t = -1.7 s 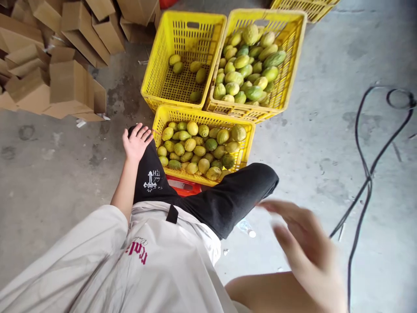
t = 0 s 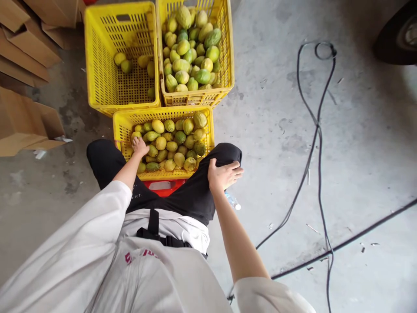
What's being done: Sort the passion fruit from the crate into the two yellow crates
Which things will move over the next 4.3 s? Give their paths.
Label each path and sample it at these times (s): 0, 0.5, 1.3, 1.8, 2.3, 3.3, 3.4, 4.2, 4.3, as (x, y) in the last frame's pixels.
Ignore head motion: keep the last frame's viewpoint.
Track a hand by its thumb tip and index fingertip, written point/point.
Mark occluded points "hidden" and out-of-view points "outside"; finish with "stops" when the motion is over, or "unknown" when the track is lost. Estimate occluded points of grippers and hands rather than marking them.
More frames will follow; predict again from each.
large bumpy yellow fruit: (136, 137) (136, 137) (144, 143) (151, 154) (147, 160) (136, 178) (138, 178) (140, 188) (141, 192)
round yellow-green fruit: (179, 160) (179, 160) (180, 161) (172, 152) (170, 164) (171, 176) (168, 179) (164, 201) (165, 197)
left hand: (151, 147)/(145, 138) (144, 145)/(134, 134) (149, 155)/(148, 139) (157, 146)/(147, 148) unknown
right hand: (214, 161)/(231, 160) (195, 147)/(196, 149) (181, 168)/(178, 157) (171, 145)/(175, 147) (171, 156)/(170, 151) (175, 168)/(170, 156) (171, 170)/(167, 160) (170, 190)/(164, 177) (170, 186)/(167, 178)

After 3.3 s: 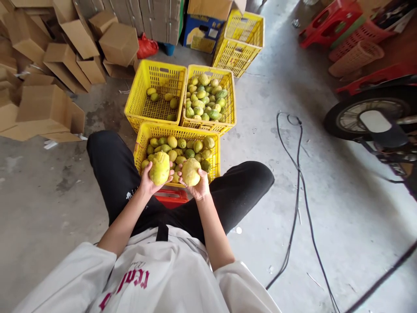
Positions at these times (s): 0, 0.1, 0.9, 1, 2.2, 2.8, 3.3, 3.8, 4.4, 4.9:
large bumpy yellow fruit: (160, 168) (161, 169) (164, 177) (166, 179) (165, 169) (170, 174) (168, 176) (169, 170) (172, 174) (167, 173)
round yellow-green fruit: (191, 172) (189, 173) (189, 185) (189, 184) (188, 173) (188, 176) (187, 175) (189, 170) (191, 174) (187, 175)
left hand: (153, 155)/(166, 158) (156, 157)/(166, 159) (158, 169)/(168, 162) (162, 172)/(173, 164) (158, 163)/(165, 159) (166, 165)/(170, 165) (171, 175)/(170, 164) (168, 167)/(168, 157) (168, 169)/(170, 160) (170, 171)/(171, 163)
right hand: (193, 168)/(186, 161) (189, 169)/(184, 163) (191, 182)/(180, 176) (191, 179)/(182, 177) (195, 172)/(186, 166) (185, 171)/(187, 168) (184, 174)/(184, 170) (194, 170)/(189, 165) (184, 172)/(190, 167) (187, 173)/(183, 167)

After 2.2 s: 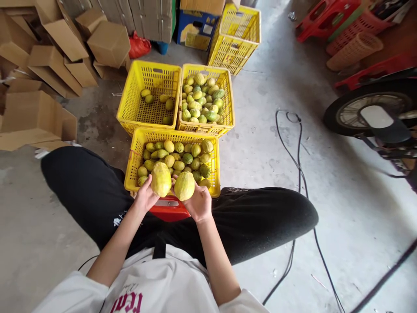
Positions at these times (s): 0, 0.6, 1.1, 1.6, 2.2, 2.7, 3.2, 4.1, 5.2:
large bumpy yellow fruit: (161, 179) (166, 185) (164, 186) (164, 180) (169, 184) (163, 184) (167, 180) (164, 185) (167, 185)
left hand: (154, 173)/(162, 167) (162, 175)/(166, 173) (167, 186)/(166, 172) (164, 178)/(164, 165) (164, 180)/(166, 169) (166, 182)/(167, 171) (167, 180)/(168, 170) (167, 186)/(165, 169) (170, 181)/(168, 172)
right hand: (192, 183)/(183, 175) (182, 182)/(185, 176) (181, 186)/(181, 179) (192, 180)/(187, 174) (181, 182)/(188, 176) (184, 187)/(180, 177) (193, 181)/(190, 173) (187, 180)/(183, 174) (186, 179)/(187, 176)

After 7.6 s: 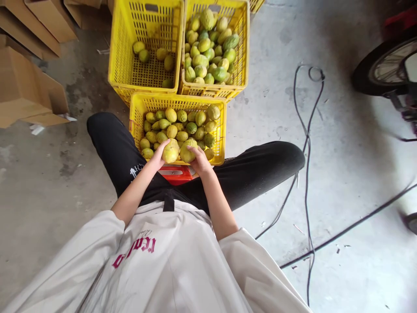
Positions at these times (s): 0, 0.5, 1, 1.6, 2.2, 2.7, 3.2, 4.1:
round yellow-green fruit: (188, 150) (187, 145) (186, 147) (185, 144) (185, 146) (188, 146) (185, 147) (183, 144)
left hand: (171, 139)/(174, 140) (168, 135)/(172, 132) (169, 138)/(172, 133) (172, 139)/(172, 135) (175, 139)/(172, 135) (175, 138)/(174, 136) (176, 144)/(175, 140) (171, 139)/(169, 133)
right hand: (184, 144)/(189, 144) (186, 141)/(187, 141) (183, 140)/(185, 139) (183, 141)/(185, 138) (192, 139)/(187, 139) (185, 140)/(187, 139) stops

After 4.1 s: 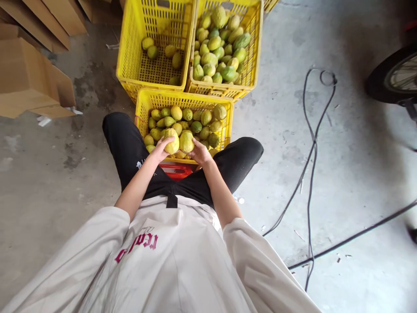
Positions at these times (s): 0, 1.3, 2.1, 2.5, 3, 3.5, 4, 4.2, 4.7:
left hand: (175, 137)/(173, 131) (179, 136)/(176, 137) (177, 134)/(175, 138) (178, 137)/(178, 140) (179, 136)/(175, 136) (173, 137)/(177, 135) (177, 136)/(173, 131) (175, 133)/(174, 131) (174, 135)/(172, 136)

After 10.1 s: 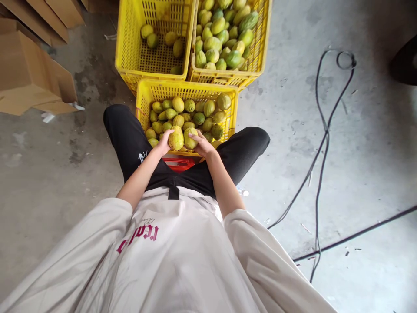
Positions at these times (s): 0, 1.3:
right hand: (186, 133)/(191, 130) (194, 127)/(192, 126)

